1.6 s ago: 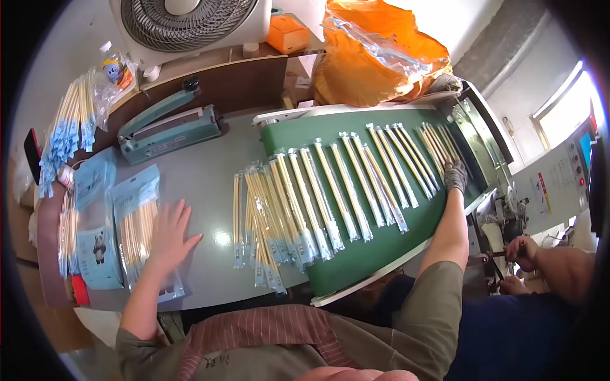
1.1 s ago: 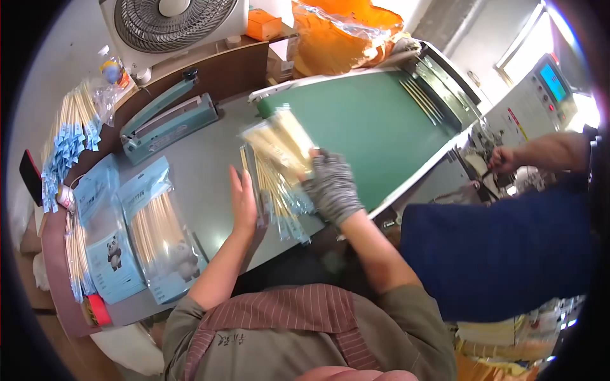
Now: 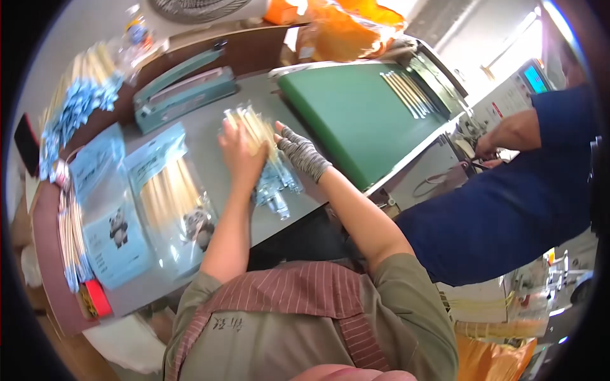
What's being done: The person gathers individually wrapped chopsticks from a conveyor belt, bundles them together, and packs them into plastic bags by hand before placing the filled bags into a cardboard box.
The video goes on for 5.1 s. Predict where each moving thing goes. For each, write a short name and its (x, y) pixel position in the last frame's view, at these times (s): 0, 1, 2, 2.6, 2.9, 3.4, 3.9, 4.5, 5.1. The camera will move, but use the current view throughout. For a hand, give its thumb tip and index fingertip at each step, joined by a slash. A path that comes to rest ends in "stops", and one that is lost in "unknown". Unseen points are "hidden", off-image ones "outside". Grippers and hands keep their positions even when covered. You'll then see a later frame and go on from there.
bundle of wrapped chopsticks: (262, 157) (272, 150) (263, 154) (243, 91) (259, 134) (260, 245) (281, 231) (305, 227) (286, 206)
blue panda plastic bag: (108, 205) (108, 205) (108, 205) (108, 205) (108, 205) (109, 206) (108, 205) (237, 156) (262, 188)
right hand: (276, 137)/(277, 124) (371, 107)/(381, 88) (275, 125)/(293, 111) (256, 109)/(259, 72) (252, 146)/(262, 94) (235, 197)/(230, 203) (259, 187)/(251, 195) (288, 178)/(281, 183) (339, 231)/(325, 223)

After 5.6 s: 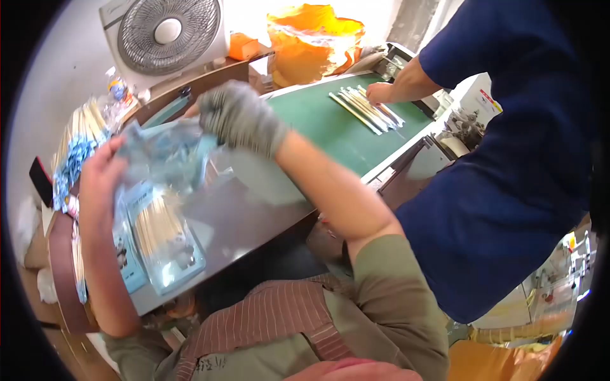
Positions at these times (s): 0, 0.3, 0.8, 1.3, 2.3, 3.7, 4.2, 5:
blue panda plastic bag: (167, 157) (172, 130) (156, 222) (156, 222) outside hidden hidden hidden
filled panda bag of chopsticks: (164, 236) (164, 236) (164, 236) (191, 261) outside hidden hidden hidden
bundle of wrapped chopsticks: hidden hidden hidden hidden hidden (270, 172) (226, 188) (259, 169)
left hand: (122, 162)/(129, 144) (99, 135)/(105, 133) (174, 293)/(158, 274) (148, 273)/(147, 268) outside (258, 187)/(227, 171) (223, 181)/(211, 160) (228, 170)/(215, 157)
right hand: (198, 121)/(195, 126) (173, 94)/(169, 95) (191, 253)/(176, 244) (193, 251)/(183, 238) outside (365, 153)/(362, 146) (403, 105)/(416, 104) (255, 182)/(268, 148)

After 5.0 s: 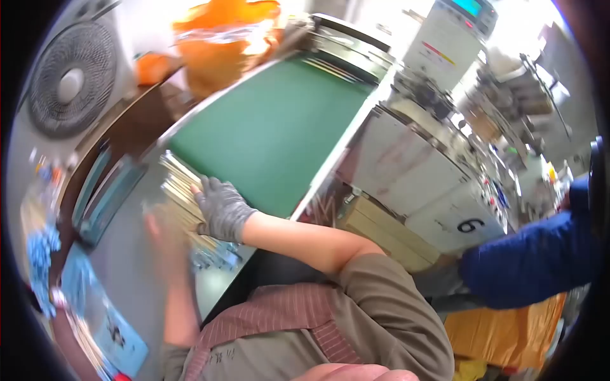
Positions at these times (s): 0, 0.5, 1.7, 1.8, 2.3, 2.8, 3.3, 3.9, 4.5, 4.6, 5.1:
bundle of wrapped chopsticks: (198, 210) (183, 231) (189, 233) stops
small bunch of chopsticks: hidden hidden hidden hidden hidden hidden (198, 313) (239, 338) (174, 184) (184, 164) (322, 62)
left hand: (169, 221)/(153, 210) (163, 226)/(144, 220) (66, 260)/(63, 257) (25, 243)/(28, 245) (28, 235)/(24, 236) unknown
right hand: (198, 228)/(198, 185) (182, 244)/(178, 211) (218, 238)/(211, 224) (216, 239)/(211, 224) (216, 236)/(215, 220) (214, 234)/(213, 218) (170, 302)/(175, 310) (278, 347)/(269, 347) (161, 130)/(155, 158) (176, 119)/(175, 141) (343, 20)/(338, 27)

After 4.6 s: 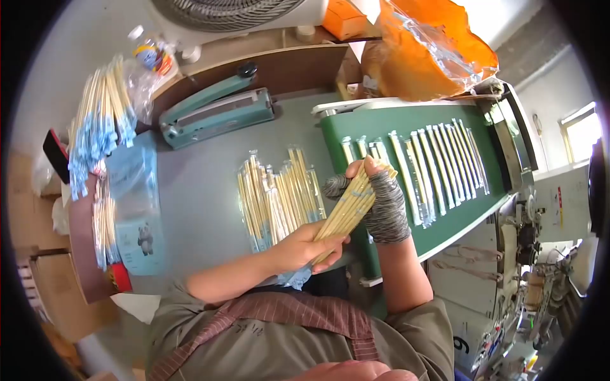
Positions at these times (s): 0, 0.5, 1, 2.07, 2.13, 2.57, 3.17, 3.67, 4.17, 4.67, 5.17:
bundle of wrapped chopsticks: (281, 202) (281, 202) (281, 202) (281, 202) (281, 202) (301, 206) (287, 208) (262, 249) (238, 213) (240, 275) (249, 280)
small bunch of chopsticks: (348, 210) (508, 218) hidden hidden hidden hidden hidden hidden hidden hidden hidden
empty clear chopstick wrappers: hidden (429, 295) (568, 150) (442, 41) (442, 41) hidden hidden hidden hidden hidden hidden
left hand: (340, 236)/(347, 243) (419, 347)/(408, 362) (572, 148)/(561, 189) (433, 26)/(423, 17) (445, 24)/(439, 16) (276, 205)/(241, 191) (249, 194)/(221, 178) (249, 266)/(225, 233) (234, 276)/(186, 225) (221, 314)/(232, 288) (140, 242)/(136, 245)
right hand: (372, 158)/(352, 173) (546, 188)/(539, 189) unknown

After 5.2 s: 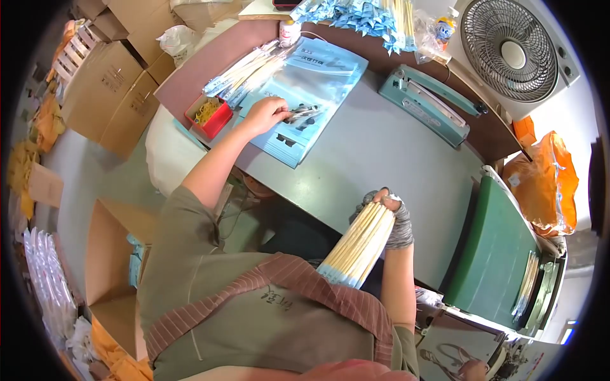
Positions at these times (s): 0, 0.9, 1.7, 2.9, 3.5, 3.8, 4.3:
bundle of wrapped chopsticks: (360, 243) (405, 288) (392, 273) (389, 219) hidden hidden hidden
blue panda plastic bag: (305, 100) (304, 96) (369, 169) (393, 181) (433, 108) (401, 190) (386, 178)
left hand: (289, 116)/(280, 114) (290, 109)/(283, 108) (388, 214)/(387, 213) (347, 199)/(355, 182) (426, 53)/(428, 52) (354, 220)/(369, 214) (367, 170)/(375, 147)
right hand: (390, 200)/(378, 201) (423, 237)/(410, 232) (408, 221)/(399, 217) (415, 206)/(408, 192) (496, 126)/(489, 122) (445, 248)/(444, 242) (504, 267)/(506, 269)

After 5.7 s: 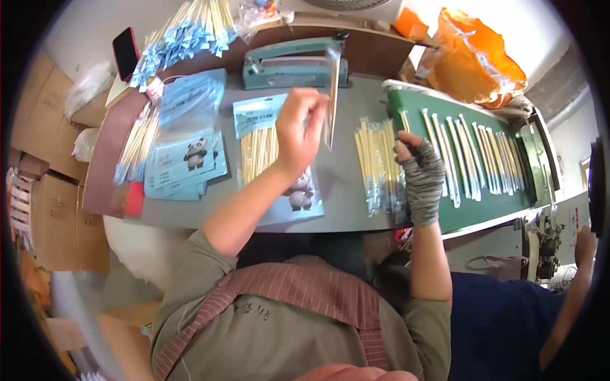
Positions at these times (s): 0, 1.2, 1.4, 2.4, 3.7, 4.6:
single wrapped chopstick pair: (333, 97) (279, 76) (274, 88) hidden hidden hidden
bundle of wrapped chopsticks: (379, 167) (379, 167) (379, 167) (380, 162) (358, 161) (336, 164)
left hand: (324, 99)/(321, 99) (270, 80)/(270, 79) (264, 80)/(267, 81) (373, 143)/(346, 122) (357, 151)/(339, 131) (355, 135)/(338, 112)
right hand: (396, 147)/(400, 136) (401, 163)/(401, 157) (398, 171)/(396, 165) (380, 198)/(410, 185) (367, 162)/(389, 147) (341, 131)/(339, 127)

